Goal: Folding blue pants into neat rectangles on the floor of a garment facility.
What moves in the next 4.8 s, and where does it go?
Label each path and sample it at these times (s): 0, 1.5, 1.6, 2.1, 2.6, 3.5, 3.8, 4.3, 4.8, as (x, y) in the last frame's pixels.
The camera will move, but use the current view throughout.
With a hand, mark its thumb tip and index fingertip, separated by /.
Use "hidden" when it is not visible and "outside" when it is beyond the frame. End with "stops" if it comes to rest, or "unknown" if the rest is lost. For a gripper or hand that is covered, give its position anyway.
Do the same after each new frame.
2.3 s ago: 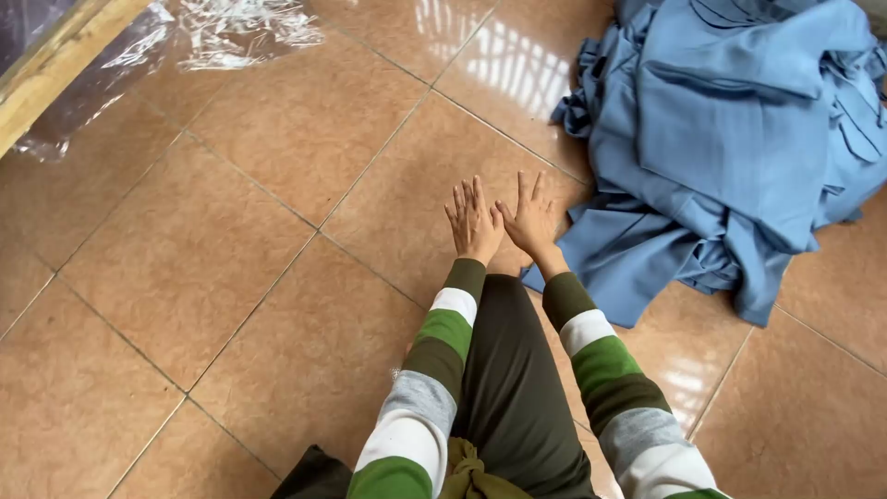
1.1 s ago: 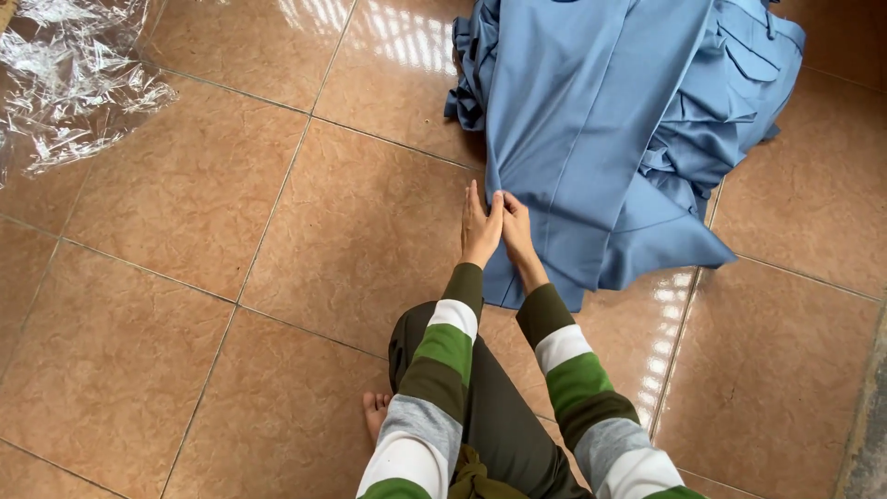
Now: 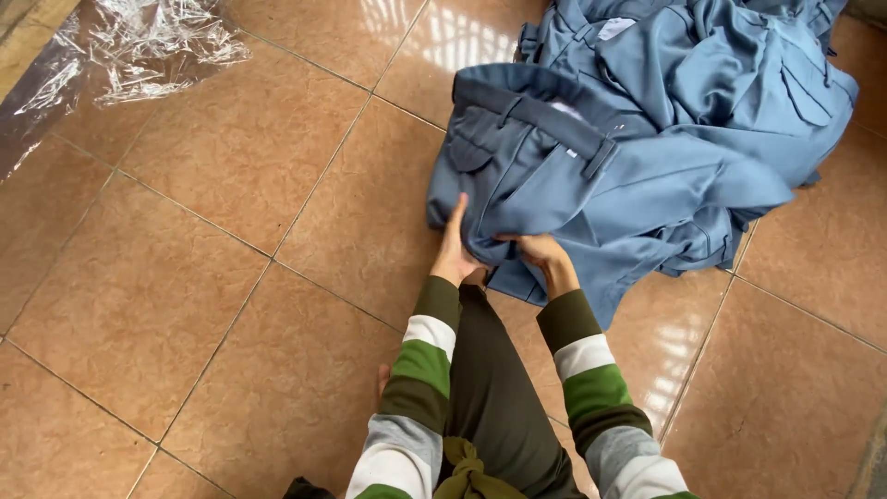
blue pants: (582, 187) (335, 285) (312, 306) (245, 400) (247, 382) (201, 420) (178, 425) (218, 392) (181, 432)
left hand: (463, 173)/(477, 208) (329, 337)/(323, 345) (312, 355)/(303, 369) (262, 439)/(258, 444) (271, 403)/(260, 462) (199, 438)/(163, 436) (233, 403)/(202, 410) (188, 478)/(195, 467) (230, 430)/(204, 459)
right hand: (485, 236)/(507, 223) (376, 241)/(377, 236) (357, 257)/(358, 253) (300, 358)/(301, 351) (268, 317)/(289, 310) (269, 383)/(275, 363) (255, 403)/(247, 383) (262, 319)/(290, 292) (227, 382)/(229, 377)

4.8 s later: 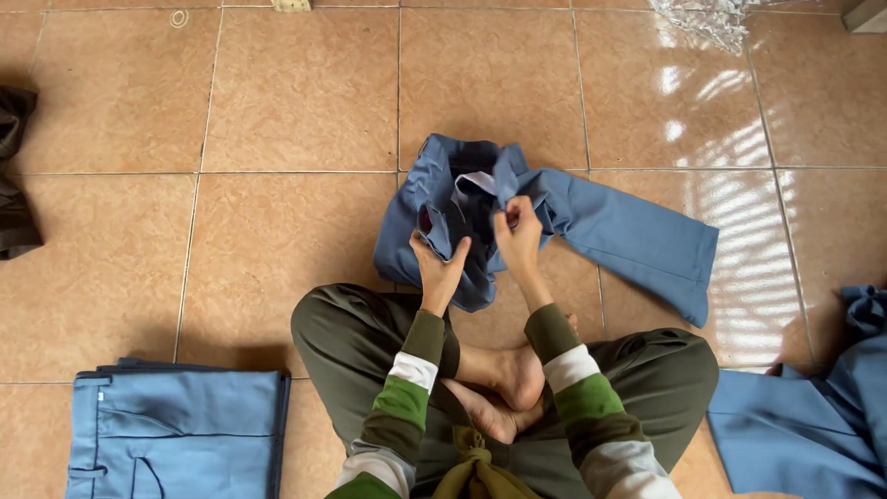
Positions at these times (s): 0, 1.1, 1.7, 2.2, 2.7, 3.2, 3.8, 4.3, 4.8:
blue pants: (513, 215) (521, 210) (520, 217) (504, 203) (495, 201) (511, 182) (562, 147) (540, 191) (507, 192)
left hand: (471, 237)/(426, 227) (421, 231)/(385, 212) (458, 170)/(432, 177) (432, 150)/(434, 135) (400, 115)/(402, 87) (402, 111)/(404, 80) (360, 176)/(365, 156) (346, 219)/(329, 219) (458, 223)/(432, 190)
right hand: (500, 212)/(506, 212) (536, 160)/(560, 145) (448, 217)/(446, 189) (497, 226)/(497, 198) (491, 249)/(495, 246) (556, 207)/(560, 214) (583, 227)/(580, 235) (539, 256)/(535, 252) (508, 260)/(514, 255)

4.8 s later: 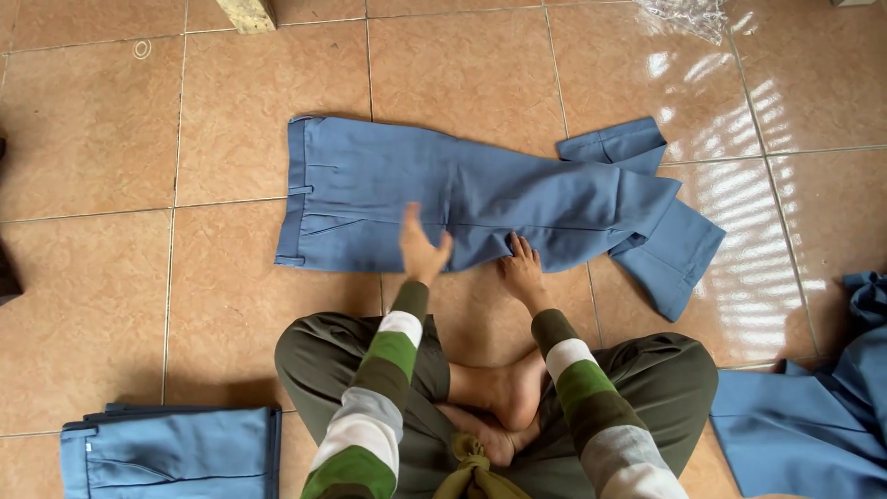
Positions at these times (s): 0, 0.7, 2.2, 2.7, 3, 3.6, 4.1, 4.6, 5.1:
blue pants: (492, 197) (445, 197) (406, 193) (404, 190) (397, 186) (401, 182) (402, 205) (410, 212) (419, 212)
left hand: (443, 233)/(414, 202) (407, 235)/(407, 226) (423, 257)/(393, 236) (391, 250)/(380, 243) (381, 227)/(383, 225) (388, 236)/(380, 238) (461, 271)/(428, 263) (449, 261)/(459, 247) (448, 290)/(450, 252)
right hand: (498, 266)/(503, 260) (580, 247)/(593, 249) (547, 197)/(537, 222) (529, 239)/(535, 239) (543, 214)/(539, 216) (583, 183)/(600, 188) (582, 244)/(591, 261) (563, 243)/(569, 257) (646, 216)/(662, 219)

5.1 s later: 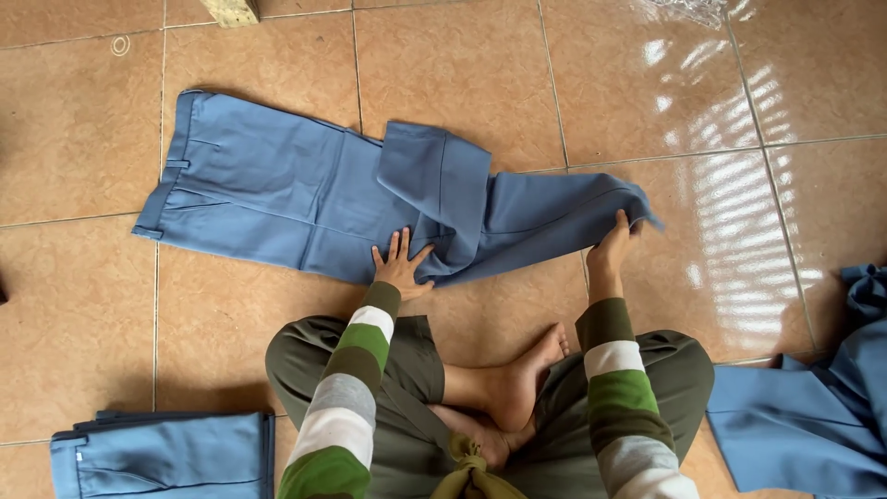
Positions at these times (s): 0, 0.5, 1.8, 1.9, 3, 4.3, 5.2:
blue pants: (395, 205) (383, 201) (385, 222) (383, 220) (374, 218) (355, 213) (383, 220)
left hand: (428, 283)/(429, 244) (427, 225)/(395, 207) (508, 266)/(484, 233) (500, 263)/(481, 237) (402, 243)/(389, 244) (458, 233)/(448, 222) (420, 239)/(422, 224)
right hand: (621, 202)/(637, 205) (565, 239)/(573, 237) (544, 234)/(572, 225) (548, 230)/(570, 226) (547, 244)/(562, 229) (471, 261)/(468, 234) (578, 222)/(583, 210)

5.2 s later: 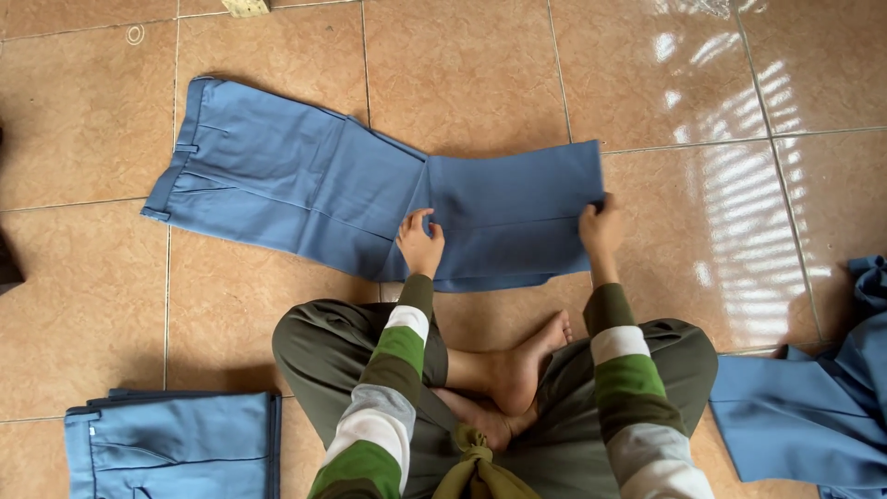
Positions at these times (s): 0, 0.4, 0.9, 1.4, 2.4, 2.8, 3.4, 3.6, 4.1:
left hand: (431, 226)/(433, 212) (451, 239)/(435, 214) (447, 223)/(425, 199) (428, 217)/(403, 189) (426, 213)/(397, 184) stops
right hand: (591, 209)/(596, 198) (653, 242)/(666, 226) (535, 231)/(555, 214) (531, 226)/(554, 205) (598, 220)/(623, 203) (459, 211)/(467, 186) (590, 182)/(610, 164) (595, 183)/(620, 168) (482, 222)/(488, 196)

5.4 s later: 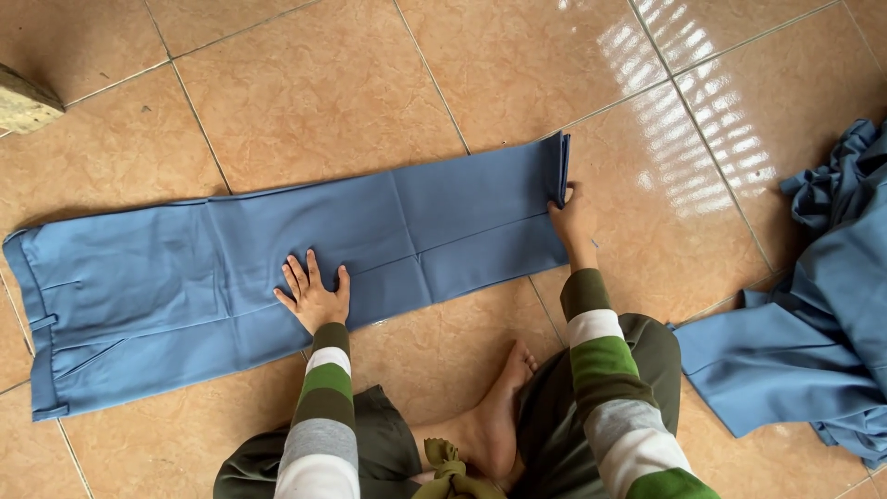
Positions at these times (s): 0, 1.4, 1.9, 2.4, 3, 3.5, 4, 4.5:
blue pants: (308, 263) (273, 276) (299, 263) (361, 248) (343, 254) (325, 259) stops
left hand: (342, 268)/(309, 250) (337, 272)/(304, 254) (370, 263)/(339, 242) (344, 290)/(324, 263) (343, 290)/(324, 266) (339, 292)/(317, 265) (346, 294)/(341, 267) (347, 294)/(341, 267)
right hand: (547, 207)/(566, 188) (384, 266)/(389, 234) (414, 252)/(429, 219) (481, 228)/(493, 199) (421, 241)/(430, 214) (336, 271)/(352, 236) (373, 275)/(371, 243) (457, 222)/(476, 192)

